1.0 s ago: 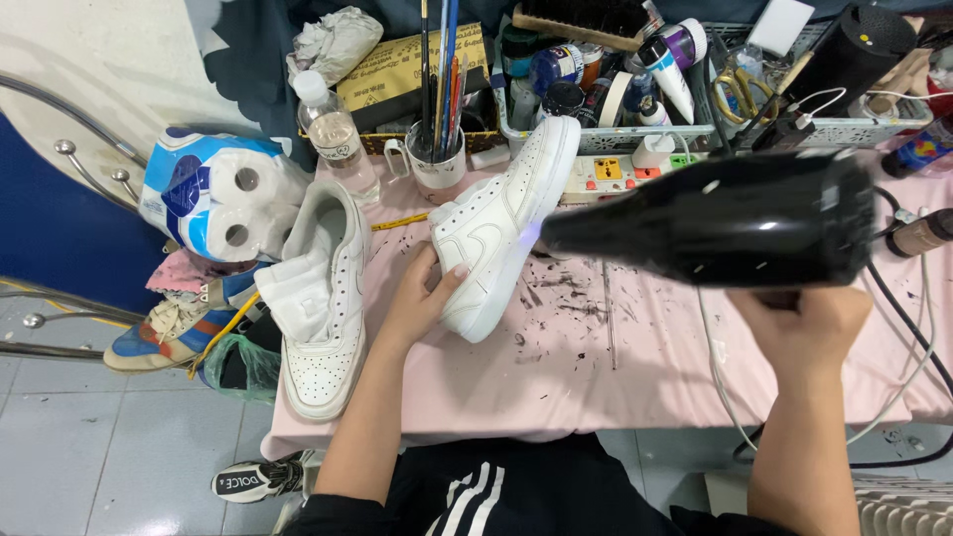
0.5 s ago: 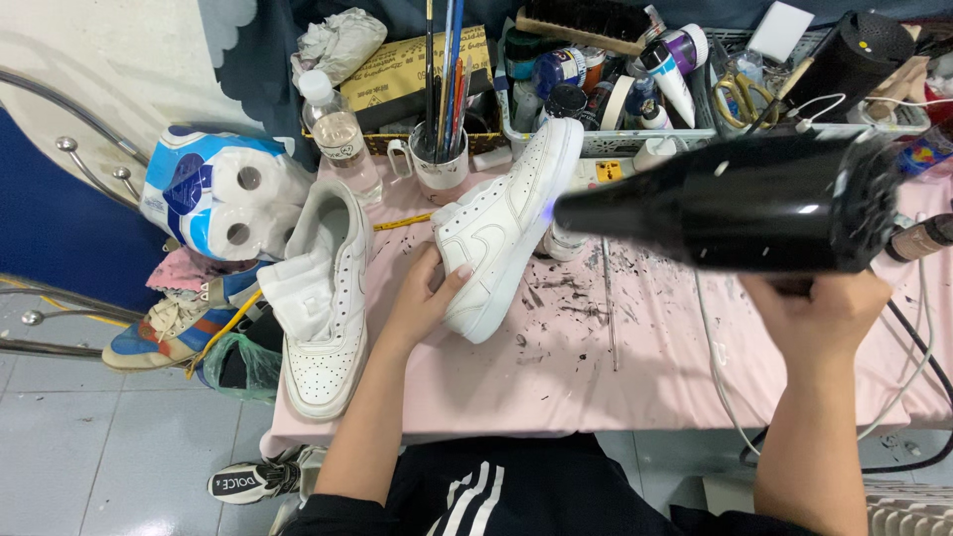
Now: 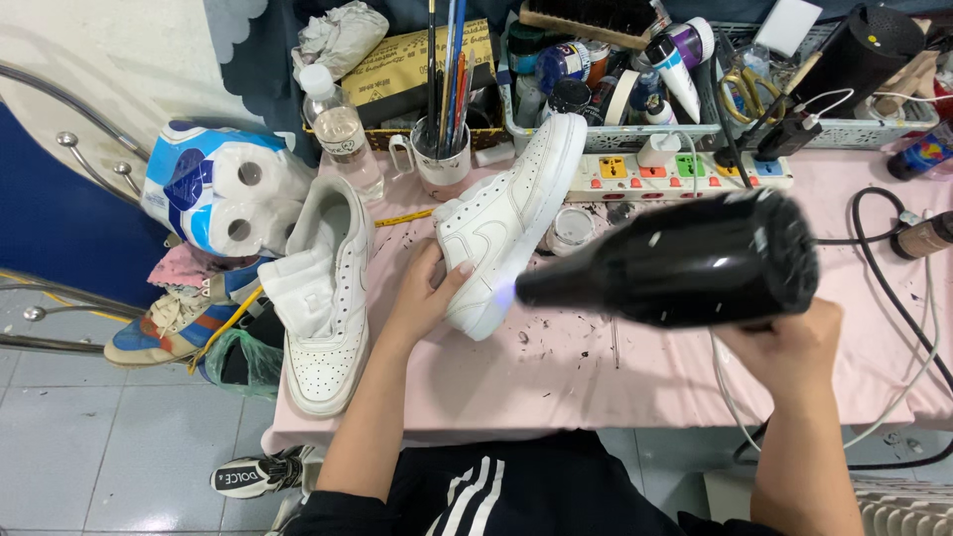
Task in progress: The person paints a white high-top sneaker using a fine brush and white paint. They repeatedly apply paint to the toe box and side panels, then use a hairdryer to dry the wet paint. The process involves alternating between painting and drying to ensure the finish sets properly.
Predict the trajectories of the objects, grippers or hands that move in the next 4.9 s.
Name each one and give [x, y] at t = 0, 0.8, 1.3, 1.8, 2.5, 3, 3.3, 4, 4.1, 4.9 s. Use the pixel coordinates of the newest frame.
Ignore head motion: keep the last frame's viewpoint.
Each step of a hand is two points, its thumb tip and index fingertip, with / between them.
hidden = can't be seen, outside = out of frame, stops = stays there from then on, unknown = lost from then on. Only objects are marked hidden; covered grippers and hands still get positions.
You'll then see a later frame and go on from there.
white sneaker being painted: [508, 223] [506, 225] [499, 223] [499, 225] [526, 207] [566, 222] [553, 228] [528, 268] stops
black hairdryer: [692, 264] [732, 206] [774, 189] [731, 219] stops
left hand: [469, 268]/[459, 240] [469, 267]/[461, 242] [467, 263]/[459, 235] [464, 262]/[456, 234] [474, 289]/[464, 258] [499, 262]/[483, 202] [463, 219]/[472, 199] [439, 226]/[468, 230] [439, 221]/[474, 238] [460, 229]/[465, 230]
right hand: [706, 308]/[734, 297] [730, 263]/[764, 257] [742, 259]/[763, 268] [723, 270]/[747, 271] [653, 222]/[612, 188] [658, 279]/[608, 221] [624, 302]/[593, 231] [546, 341]/[533, 294] [557, 353]/[543, 284] [609, 266]/[564, 221]

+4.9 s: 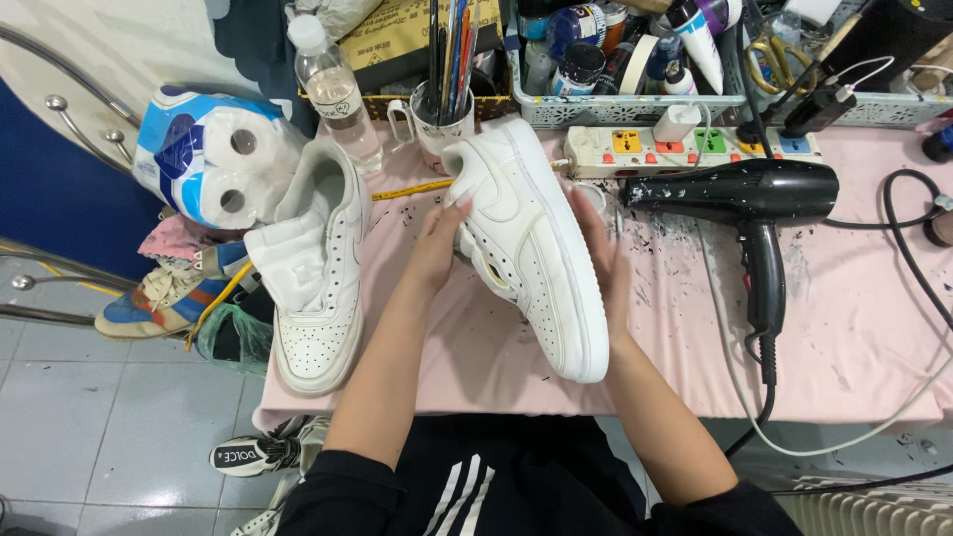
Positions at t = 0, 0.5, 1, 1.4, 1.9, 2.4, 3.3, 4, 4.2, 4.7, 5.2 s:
white sneaker being painted: [529, 246] [524, 219] [511, 221] [508, 226] [517, 227] stops
fine paintbrush: [621, 265] [621, 265] [621, 265] [614, 263] [699, 170] [684, 195] [667, 191] [652, 183] [663, 204] [634, 307] [625, 404]
left hand: [460, 205]/[466, 207] [489, 176]/[491, 175] [476, 185]/[478, 190] [474, 182]/[475, 182] [492, 191]/[483, 180] [498, 197]/[482, 176] stops
right hand: [621, 241]/[571, 193] [589, 251]/[571, 198] [646, 208]/[652, 198] [606, 282]/[630, 250] [699, 195]/[707, 188] [665, 175]/[648, 173] [692, 177]/[670, 192] [626, 177]/[621, 190] [692, 191]/[681, 206] [607, 310]/[608, 321] [599, 360]/[596, 362]

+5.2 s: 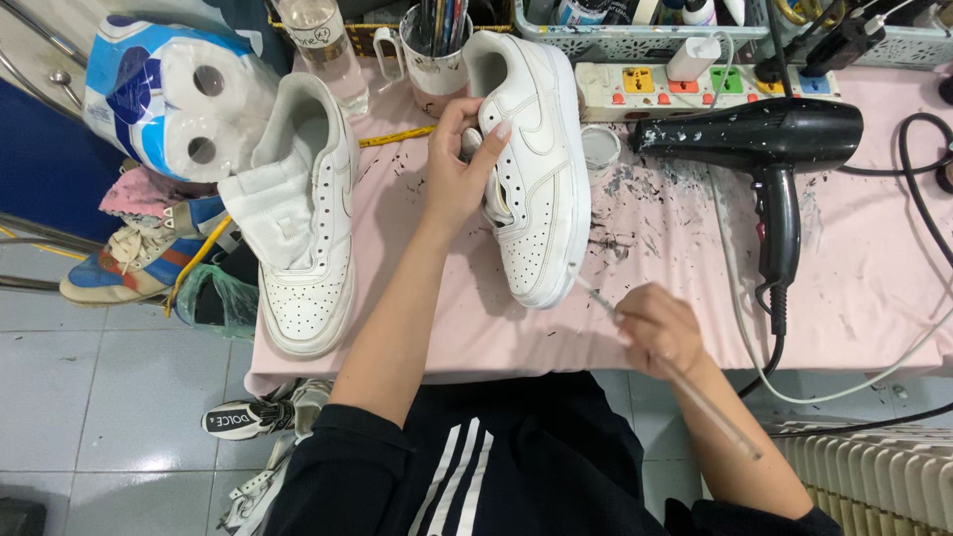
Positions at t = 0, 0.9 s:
fine paintbrush: [666, 365] [639, 381]
right hand: [619, 318]/[616, 320] [601, 341]/[590, 348]

